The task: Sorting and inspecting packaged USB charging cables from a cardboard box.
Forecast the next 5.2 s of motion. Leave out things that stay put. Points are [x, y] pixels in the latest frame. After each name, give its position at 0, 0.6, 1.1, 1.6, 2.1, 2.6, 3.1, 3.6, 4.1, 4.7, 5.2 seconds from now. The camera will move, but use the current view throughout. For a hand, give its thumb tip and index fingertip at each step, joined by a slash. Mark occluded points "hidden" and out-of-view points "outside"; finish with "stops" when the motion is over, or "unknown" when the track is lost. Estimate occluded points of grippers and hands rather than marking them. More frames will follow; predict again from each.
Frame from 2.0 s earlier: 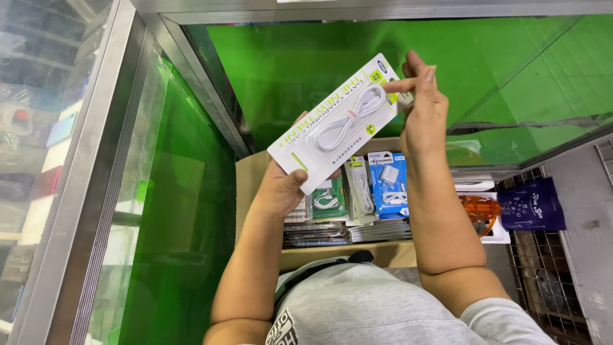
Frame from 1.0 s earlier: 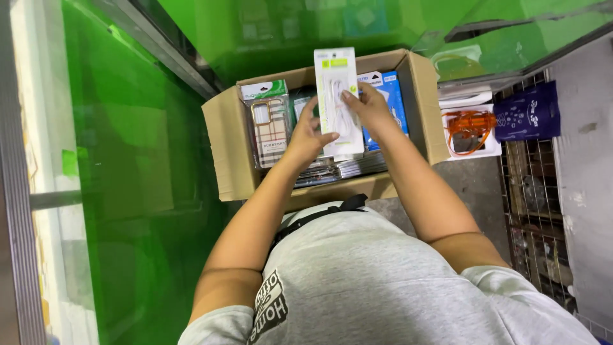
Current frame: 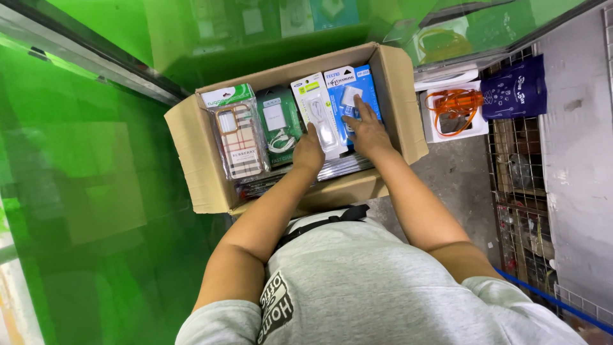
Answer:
packaged white USB cable: [319, 115] [315, 166] stops
white and lime cable backing card: hidden hidden outside outside [261, 106] [301, 170] [305, 161] [317, 160] [167, 151] [146, 158] [280, 76]
white cable in clear blister tray: hidden hidden hidden outside [265, 137] [302, 179] [308, 172] [320, 169] [189, 171] [167, 171] [291, 91]
small lime green sticker: hidden hidden hidden hidden outside hidden hidden hidden [298, 90] [271, 130] [235, 184]
left hand: [315, 146]/[307, 123] [246, 38]/[234, 19] outside outside [251, 187]/[266, 111] [299, 209]/[312, 162] [307, 197]/[313, 156] [319, 197]/[325, 154] [199, 212]/[208, 152] [169, 200]/[171, 151] [298, 149]/[263, 95]
right hand: [353, 139]/[343, 118] [331, 91]/[330, 75] outside outside [300, 142]/[323, 99] [314, 105]/[302, 82] [317, 96]/[307, 78] [333, 92]/[325, 72] [302, 91]/[302, 84] [249, 126]/[250, 123] [296, 126]/[300, 89]

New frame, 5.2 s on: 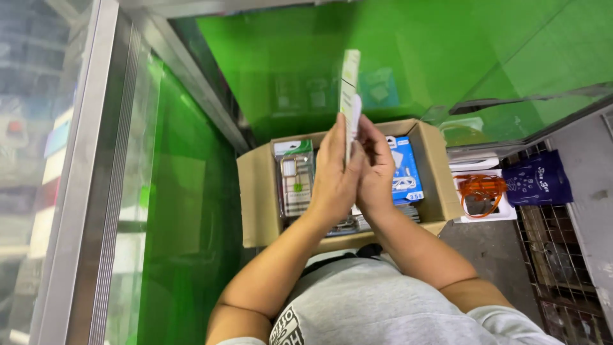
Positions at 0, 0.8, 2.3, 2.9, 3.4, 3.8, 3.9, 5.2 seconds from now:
white and lime cable backing card: [350, 107] [343, 140] [356, 138] [349, 146] [360, 147] [352, 162] [351, 166] [287, 89]
white cable in clear blister tray: [355, 117] [404, 115] [365, 133] [370, 138] [361, 138] [356, 136] [355, 136] [347, 142]
left hand: [358, 154]/[337, 117] [344, 171]/[334, 135] [369, 160]/[361, 140] [354, 155]/[356, 143] [366, 163]/[363, 152] [340, 164]/[350, 157] [339, 165]/[349, 160] [296, 113]/[314, 74]
right hand: [354, 144]/[360, 120] [431, 112]/[408, 96] [375, 134]/[376, 132] [382, 134]/[378, 135] [365, 138]/[372, 134] [380, 151]/[370, 127] [377, 150]/[371, 128] [356, 164]/[349, 156]

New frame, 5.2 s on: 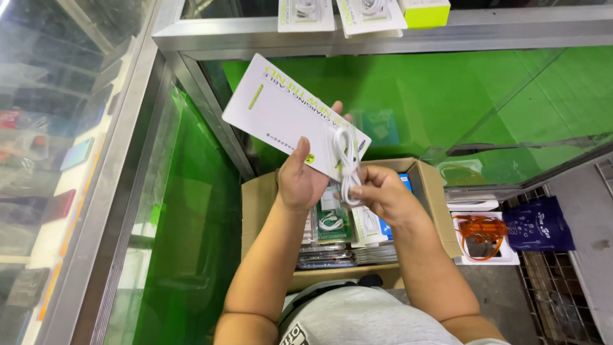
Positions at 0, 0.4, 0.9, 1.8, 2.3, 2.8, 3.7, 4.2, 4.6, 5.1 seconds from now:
white and lime cable backing card: [295, 117] [281, 108] [275, 113] [295, 122] [285, 127] [301, 130] [307, 141] [314, 199] [254, 186] [263, 178]
white cable in clear blister tray: [348, 168] [353, 190] [350, 194] [346, 182] [341, 184] [335, 174] [310, 144] [312, 212] [256, 200] [266, 192]
left hand: [302, 138]/[320, 105] [266, 123]/[310, 100] [254, 129]/[300, 102] [282, 135]/[324, 115] [272, 141]/[312, 118] [278, 150]/[331, 125] [314, 166]/[335, 136] [308, 212]/[299, 161] [259, 194]/[248, 169] [267, 185]/[252, 161]
right hand: [356, 188]/[349, 181] [368, 209]/[363, 180] [368, 207]/[359, 178] [362, 196]/[361, 165] [360, 199]/[357, 166] [353, 191]/[359, 154] [350, 167]/[354, 153] [329, 172]/[328, 164] [298, 179]/[294, 176] [298, 207]/[294, 199]

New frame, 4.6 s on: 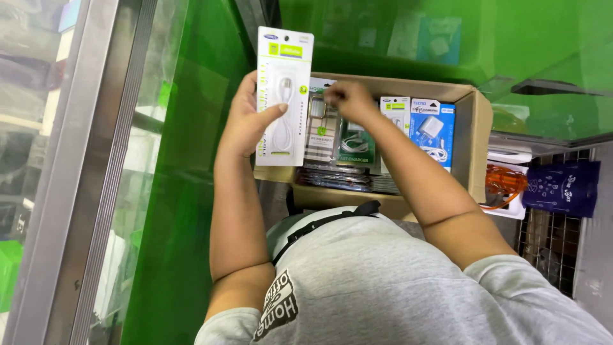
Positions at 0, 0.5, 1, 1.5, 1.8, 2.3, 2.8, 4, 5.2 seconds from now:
white and lime cable backing card: [283, 98] [294, 88] [388, 88] [433, 96] [435, 99] [434, 100] [399, 78] [379, 129] [396, 136]
white cable in clear blister tray: [282, 115] [295, 107] [369, 111] [401, 118] [401, 121] [402, 122] [392, 96] [376, 138] [390, 143]
small lime green sticker: hidden hidden outside outside outside [503, 10] [421, 9] [385, 93] [415, 92]
left hand: [287, 108]/[277, 74] [299, 99]/[285, 64] [369, 114]/[364, 49] [397, 120]/[402, 48] [398, 122]/[404, 51] [399, 120]/[403, 52] [395, 91]/[385, 55] [365, 158]/[361, 148] [391, 59]/[395, 48]
right hand: [330, 97]/[326, 93] [322, 131]/[319, 121] outside outside [484, 3]/outside [467, 25]/[466, 14] [395, 102]/[403, 77] [404, 152]/[407, 137] [428, 95]/[437, 85]

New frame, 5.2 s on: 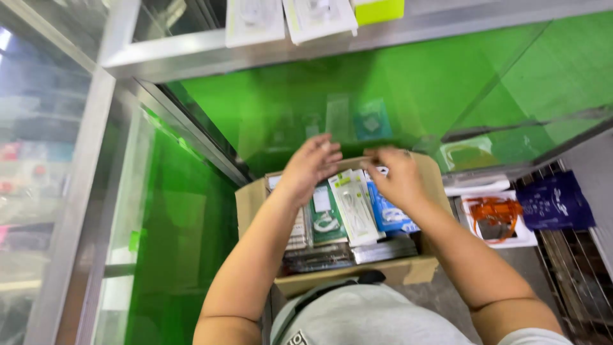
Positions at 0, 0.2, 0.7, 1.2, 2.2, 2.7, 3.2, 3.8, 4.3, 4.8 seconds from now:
white and lime cable backing card: [319, 14] [319, 14] outside [259, 3] [319, 183] [295, 192] [287, 202] [260, 245] stops
white cable with pink band in clear blister tray: [320, 10] [320, 10] outside [278, 45] [368, 110] [380, 128] [348, 148] [301, 168] [289, 190] [293, 201]
left hand: [327, 148]/[330, 137] [285, 73]/[294, 63] [292, 29]/[299, 18] [316, 120]/[303, 80] [323, 233]/[317, 182] [291, 211]/[295, 195] [296, 215]/[282, 196] [288, 174]/[294, 151] [286, 178]/[297, 155] [292, 170]/[291, 151]
right hand: [365, 166]/[369, 156] [342, 69]/[355, 30] [324, 54]/[299, 19] [328, 141]/[326, 88] [376, 135]/[384, 104] [408, 134]/[399, 117] [369, 149]/[360, 139] [348, 168]/[368, 143] [332, 189]/[334, 171] [336, 195]/[336, 183]

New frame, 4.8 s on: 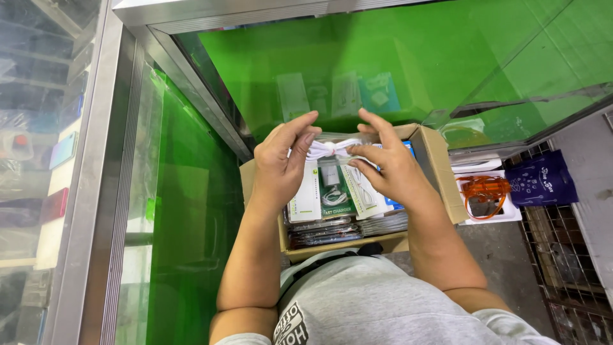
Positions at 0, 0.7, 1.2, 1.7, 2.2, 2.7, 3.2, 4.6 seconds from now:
white cable with pink band in clear blister tray: [331, 149] [346, 150] [334, 167] [336, 157] stops
left hand: [313, 133]/[313, 113] [297, 139]/[307, 130] [303, 138]/[308, 130] [312, 152]/[304, 124] [321, 165]/[296, 118] [320, 169]/[294, 120] [317, 166]/[298, 122] [315, 157]/[309, 133]
right hand: [352, 164]/[353, 151] [380, 154]/[380, 159] [367, 176]/[363, 171] [370, 155]/[368, 132] [369, 147]/[369, 131] [366, 152]/[365, 126] [366, 145]/[366, 125] [373, 141]/[374, 128]

